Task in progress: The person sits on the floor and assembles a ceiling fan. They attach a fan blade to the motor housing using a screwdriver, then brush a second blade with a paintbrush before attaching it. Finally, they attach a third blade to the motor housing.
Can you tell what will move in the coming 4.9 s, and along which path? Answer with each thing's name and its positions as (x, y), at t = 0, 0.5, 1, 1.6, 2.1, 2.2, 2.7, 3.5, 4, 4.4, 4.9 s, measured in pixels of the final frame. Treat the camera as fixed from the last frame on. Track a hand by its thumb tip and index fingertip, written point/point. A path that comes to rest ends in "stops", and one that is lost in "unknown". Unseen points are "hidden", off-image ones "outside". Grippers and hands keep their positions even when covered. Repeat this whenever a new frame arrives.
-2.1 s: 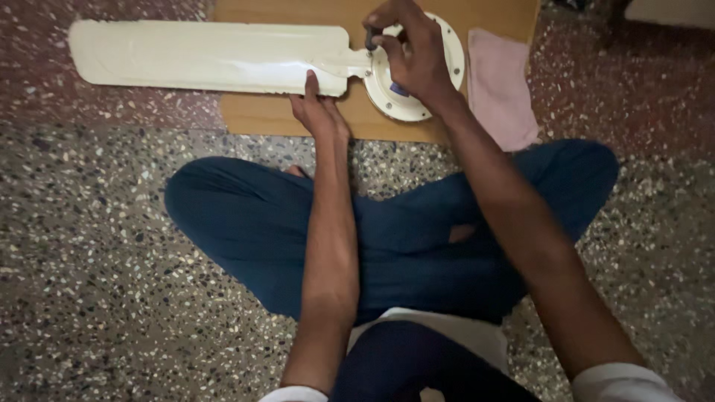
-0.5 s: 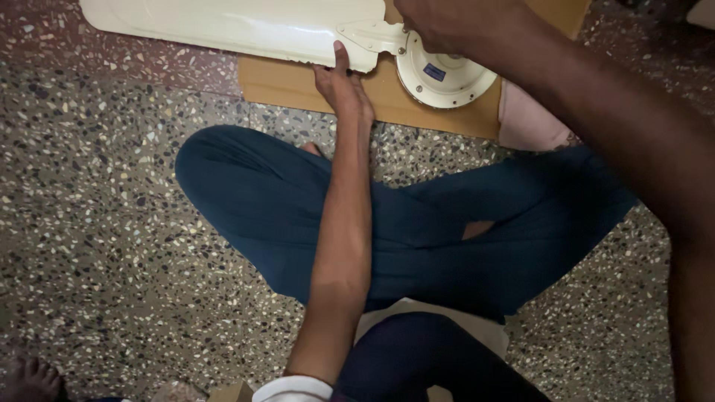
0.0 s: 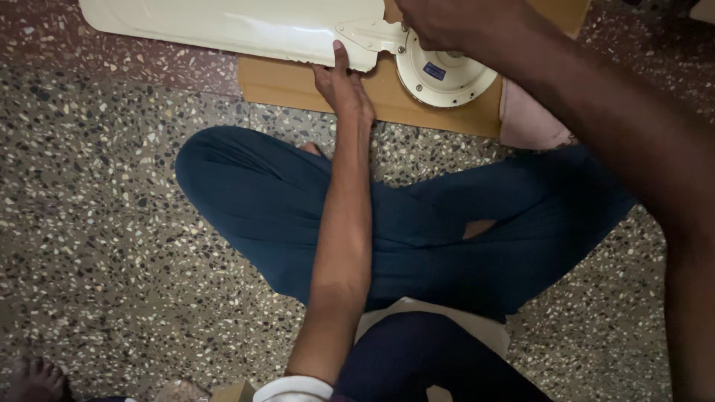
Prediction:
round cream fan motor housing: (446, 61) (446, 61) (446, 61) (446, 61) (451, 54) (452, 55) (456, 54) (452, 57) (456, 53) stops
cream fan blade: (237, 25) (234, 17) (252, 4) (270, 2) (287, 14) (284, 11) outside outside outside outside outside
black-handled screwdriver: hidden hidden (567, 74) (548, 74) (518, 83) (519, 84) (518, 88) (497, 101) (501, 102) (496, 108) (490, 111)
left hand: (340, 46)/(320, 36) (334, 45)/(319, 34) (324, 41)/(328, 26) (327, 61)/(332, 56) (350, 59)/(357, 55) (351, 57)/(356, 53) (349, 51)/(348, 40) (356, 28)/(357, 7) (371, 6)/outside outside outside

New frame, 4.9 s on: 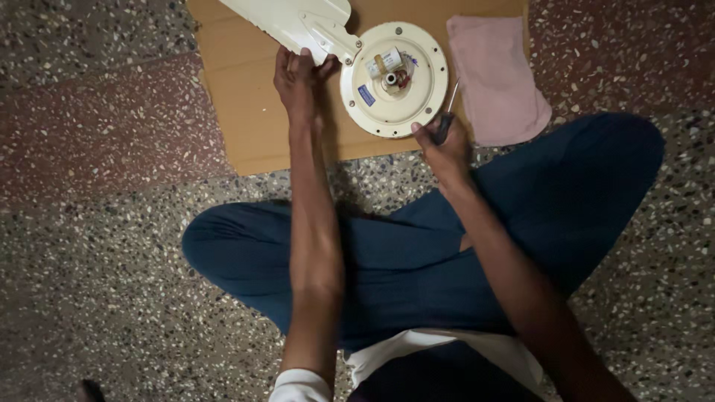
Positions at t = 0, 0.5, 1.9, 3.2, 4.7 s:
round cream fan motor housing: (394, 79) (393, 81) (393, 82) (382, 113) (382, 107)
cream fan blade: (288, 18) (287, 16) (275, 20) (259, 28) (219, 131)
black-handled screwdriver: (446, 118) (445, 120) (447, 120) (431, 150) (455, 111)
left hand: (305, 49)/(298, 35) (305, 51)/(297, 37) (308, 62)/(292, 44) (299, 83)/(288, 71) (288, 133)/(295, 125)
right hand: (413, 127)/(429, 131) (412, 128)/(428, 131) (414, 126)/(423, 127) (400, 157)/(410, 161) (425, 124)/(439, 123)

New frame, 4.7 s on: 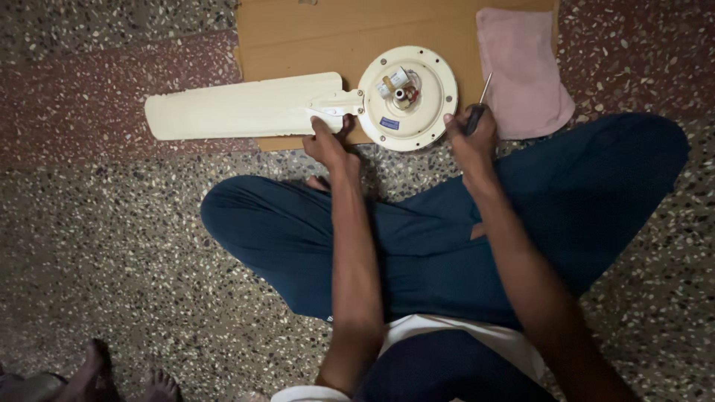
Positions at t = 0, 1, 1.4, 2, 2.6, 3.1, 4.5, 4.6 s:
round cream fan motor housing: (408, 98) (402, 68) (396, 39) (394, 34) (387, 29) (394, 28) stops
cream fan blade: (248, 108) (237, 112) (253, 113) (298, 139) (305, 136) (306, 139) (308, 131) (308, 131)
black-handled screwdriver: (477, 109) (481, 69) (477, 17) outside outside (493, 84) (439, 119) (439, 119)
left hand: (313, 117)/(320, 110) (305, 107)/(306, 97) (308, 94)/(308, 85) (330, 120)/(337, 107) (334, 125)/(343, 112) (342, 136)/(353, 121) (290, 35)/(289, 32) (290, 31)/(286, 26)
right hand: (446, 120)/(461, 120) (446, 79)/(461, 73) (442, 26)/(457, 13) (438, 0)/outside outside (472, 96)/(478, 78) (444, 78)/(446, 64) (444, 76)/(445, 62)

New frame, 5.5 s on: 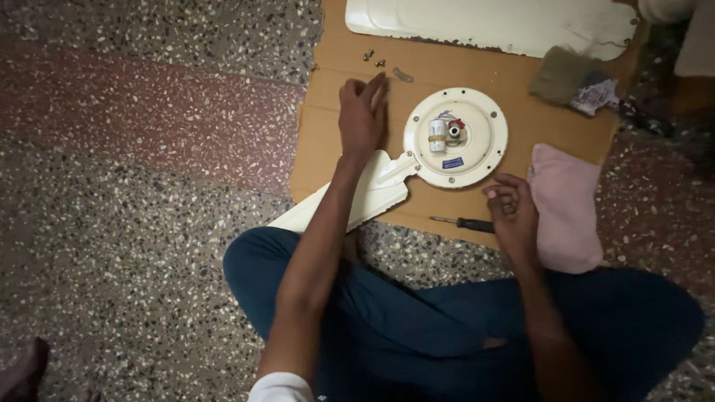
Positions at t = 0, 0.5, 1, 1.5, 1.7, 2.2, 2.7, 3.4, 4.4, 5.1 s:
small flat brown gasket: (384, 86) (385, 89) (385, 76) (476, 205) (471, 214) (454, 211) (464, 215) (467, 211) (496, 167) (495, 168)
left hand: (383, 103)/(382, 74) (383, 92)/(383, 80) (382, 80)/(379, 77) (467, 208)/(470, 202) (467, 218)/(467, 213) (450, 213)/(450, 208) (455, 215)/(457, 209) (454, 218)/(456, 212) (458, 213)/(461, 209) (459, 212)/(462, 209)
right hand: (490, 192)/(497, 177) (491, 189)/(497, 174) (497, 189)/(504, 176) (498, 211)/(495, 199) (501, 209)/(501, 192) (516, 195)/(514, 172) (473, 223)/(473, 212) (475, 222)/(474, 203) (501, 170)/(504, 166) (501, 168)/(508, 170)

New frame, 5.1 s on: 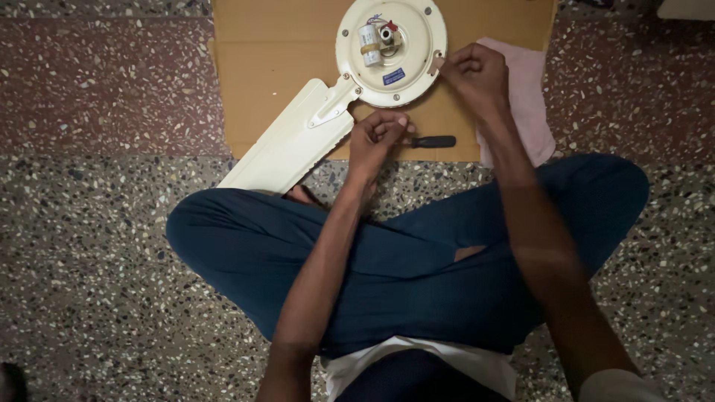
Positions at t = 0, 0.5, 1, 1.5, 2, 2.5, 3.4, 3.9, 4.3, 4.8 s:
right hand: (441, 63)/(448, 64) (449, 71)/(451, 66) (435, 70)/(448, 63) (434, 68)/(445, 61) (433, 69)/(444, 61) (435, 67)/(445, 61) (461, 73)/(462, 69) (469, 84)/(469, 79) (443, 4)/outside outside

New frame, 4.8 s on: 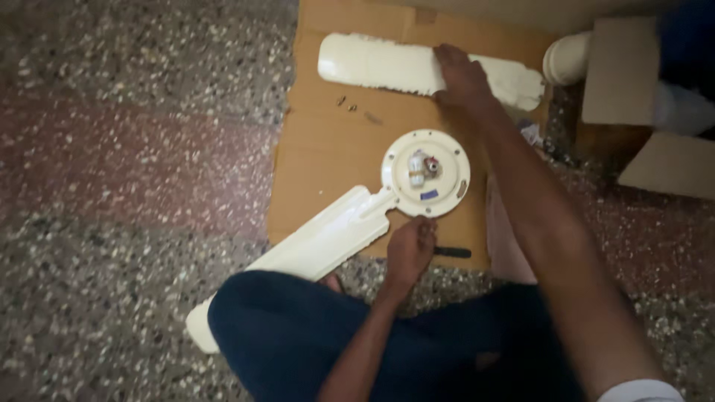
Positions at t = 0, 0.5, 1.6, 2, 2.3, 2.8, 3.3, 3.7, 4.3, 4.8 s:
cream fan blade with dusty edges: (425, 69) (426, 73) (400, 132) (484, 190) (512, 191) (577, 280) (506, 334) (313, 324) (130, 351) (125, 331)
wide paintbrush: (530, 134) (530, 134) (530, 134) (530, 134) (530, 134) (530, 134) (530, 134) (553, 164) (516, 154) (348, 204)
left hand: (430, 232)/(432, 227) (429, 229)/(432, 226) (404, 246)/(402, 228) (448, 345)/(418, 263) outside/(591, 275) outside outside/(415, 319) outside outside outside
right hand: (436, 99)/(439, 48) (427, 103)/(424, 48) (445, 198)/(445, 98) (497, 282)/(557, 192) (493, 288)/(552, 212) (495, 297)/(536, 225) (563, 182)/(569, 160) (575, 192)/(583, 180) (540, 210)/(545, 198) (402, 229)/(400, 207)

